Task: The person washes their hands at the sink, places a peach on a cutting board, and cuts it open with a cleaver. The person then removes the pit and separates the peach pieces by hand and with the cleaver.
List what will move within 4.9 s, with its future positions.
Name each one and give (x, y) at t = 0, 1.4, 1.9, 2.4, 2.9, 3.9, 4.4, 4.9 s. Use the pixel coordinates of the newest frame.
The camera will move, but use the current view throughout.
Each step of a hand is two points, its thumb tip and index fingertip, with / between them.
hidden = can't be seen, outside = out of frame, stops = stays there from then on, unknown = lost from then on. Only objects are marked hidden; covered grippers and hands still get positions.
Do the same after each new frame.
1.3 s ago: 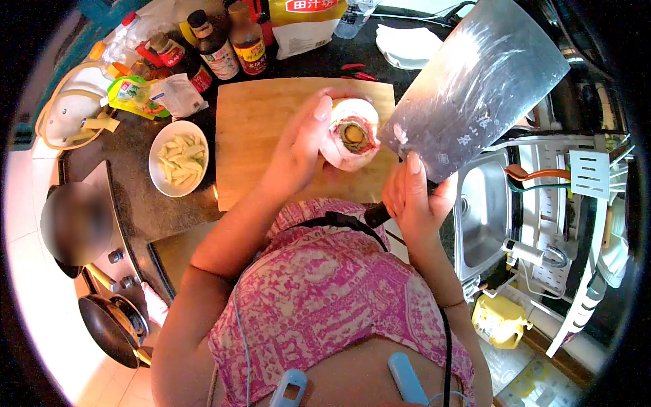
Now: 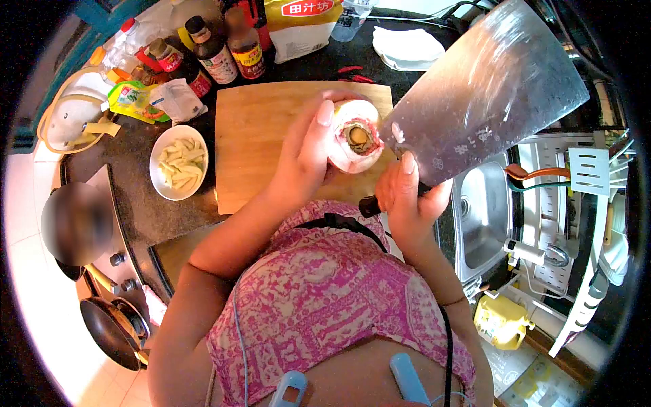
steel cleaver with black handle: (478, 104) (442, 88) (430, 91) (423, 91) (404, 91) (390, 112) (374, 130) (365, 104)
peach with exposed pit: (356, 136) (347, 130) (350, 132) (348, 135) (336, 135) (295, 132) (304, 130) (317, 129)
broad pale peach slice: hidden hidden hidden hidden hidden (322, 134) (331, 137) (353, 140)
left hand: (322, 100)/(357, 102) (356, 124)/(353, 100) (337, 110)/(356, 105) (331, 111)/(354, 108) (326, 134)/(339, 120) (280, 119)/(302, 126) (311, 134)/(314, 116) (330, 144)/(318, 110)
right hand: (403, 161)/(409, 154) (396, 149)/(394, 138) (391, 146)/(386, 140) (390, 145)/(382, 141) (385, 146)/(377, 145) (393, 139)/(396, 145) (375, 163)/(384, 152) (337, 145)/(342, 115)

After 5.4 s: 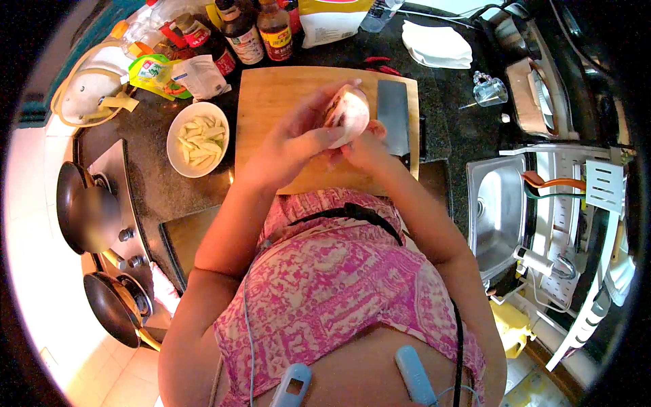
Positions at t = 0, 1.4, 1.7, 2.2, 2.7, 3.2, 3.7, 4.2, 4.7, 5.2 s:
steel cleaver with black handle: (394, 120) (436, 75) (428, 73) (424, 73) (421, 71) (420, 75) (407, 78) (403, 110) (403, 100) (406, 119)
peach with exposed pit: (347, 115) (354, 95) (354, 96) (358, 97) (364, 97) (361, 99) (353, 100) (336, 100) (337, 105) (338, 109)
small peach wedge: hidden hidden hidden hidden hidden hidden hidden (361, 115) (350, 143) (343, 160)
left hand: (344, 127)/(352, 89) (360, 119)/(350, 59) (365, 124)/(346, 65) (386, 125)/(363, 68) (380, 113)/(360, 63) (377, 125)/(363, 81) (372, 112)/(366, 88) (327, 91)/(342, 85) (354, 129)/(352, 93) (335, 106)/(338, 96)
right hand: (336, 140)/(332, 127) (435, 147)/(436, 135) (418, 149)/(421, 135) (417, 147)/(417, 127) (414, 136)/(414, 119) (410, 138)/(406, 127) (406, 133)/(399, 132) (407, 153)/(417, 130) (387, 146)/(394, 124) (338, 156)/(341, 144)

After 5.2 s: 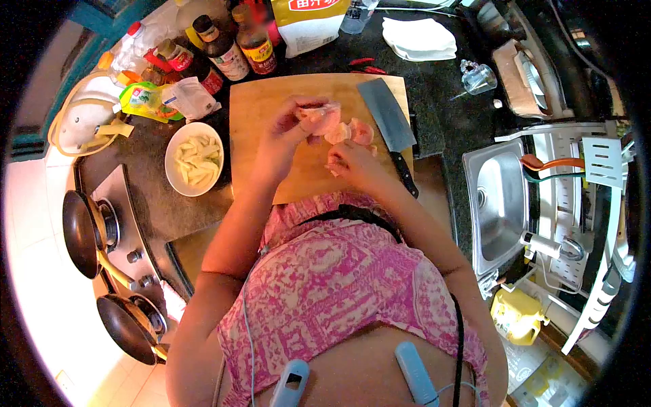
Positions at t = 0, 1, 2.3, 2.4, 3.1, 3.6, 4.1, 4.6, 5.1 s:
steel cleaver with black handle: (389, 120) (447, 75) (377, 77) (379, 75) (378, 67) (386, 69) (402, 106) (375, 101) (375, 101)
peach with exposed pit: (320, 118) (334, 105) (339, 112) (341, 112) (337, 104) (335, 108) (342, 112) (346, 123) (336, 129)
left hand: (317, 116)/(319, 106) (336, 130)/(326, 79) (373, 136)/(335, 86) (374, 138)/(338, 88) (365, 118)/(337, 85) (360, 117)/(345, 95) (340, 101)/(343, 100) (353, 138)/(351, 102) (348, 146)/(349, 110)
right hand: (330, 163)/(332, 150) (431, 148)/(431, 136) (396, 158)/(397, 138) (394, 153)/(394, 135) (382, 140)/(378, 132) (386, 141)/(382, 136) (408, 148)/(414, 127) (377, 134)/(374, 122) (354, 134)/(357, 118)

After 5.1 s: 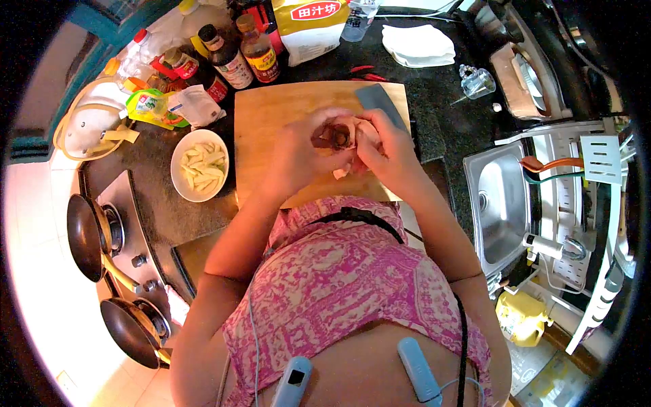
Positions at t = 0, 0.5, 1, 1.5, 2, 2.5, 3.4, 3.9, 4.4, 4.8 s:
peach with exposed pit: (339, 135) (348, 124) (343, 141) (330, 146) (321, 139) (339, 131) (327, 133) (358, 173) (332, 171) (312, 170)
small pink peach chunk: hidden hidden hidden (386, 113) (364, 118) hidden hidden (347, 121) stops
pale peach chunk: hidden hidden hidden hidden hidden hidden (373, 122) (379, 129) (373, 140) (369, 147)
left hand: (350, 152)/(351, 117) (355, 141)/(339, 110) (360, 150)/(353, 117) (330, 154)/(338, 136) (328, 155)/(319, 114) (331, 158)/(337, 106) (346, 144)/(340, 111) (314, 149)/(368, 154) outside/(396, 403) outside/(381, 400)
right hand: (356, 140)/(359, 125) (356, 135)/(370, 108) (355, 161)/(367, 133) (389, 115)/(381, 111) (361, 121)/(362, 101) (358, 141)/(346, 104) (369, 135)/(366, 118) (369, 138)/(368, 137) (369, 146)/(367, 143) (365, 156)/(364, 153)

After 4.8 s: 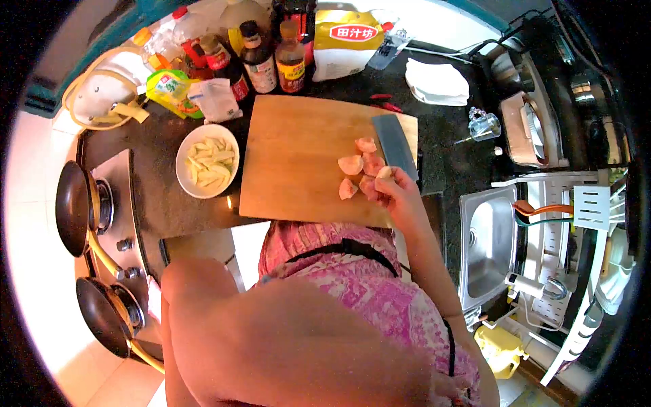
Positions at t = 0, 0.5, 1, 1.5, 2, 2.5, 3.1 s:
peach with exposed pit: (364, 189) (341, 184) (276, 311) (243, 365) hidden hidden hidden
pale peach chunk: (384, 174) (389, 176) (370, 190) (349, 199) (402, 221) (385, 183) (388, 183)
left hand: outside/(413, 398) (301, 207)/(343, 176) (261, 328)/(263, 315) (252, 378)/(254, 371) (267, 279)/(267, 278) (354, 189)/(341, 176) (365, 181)/(365, 175)
right hand: (380, 182)/(378, 179) (387, 182)/(383, 174) (371, 200)/(356, 186) (348, 210)/(338, 196) (404, 219)/(405, 212) (384, 188)/(391, 176) (378, 188)/(386, 177)

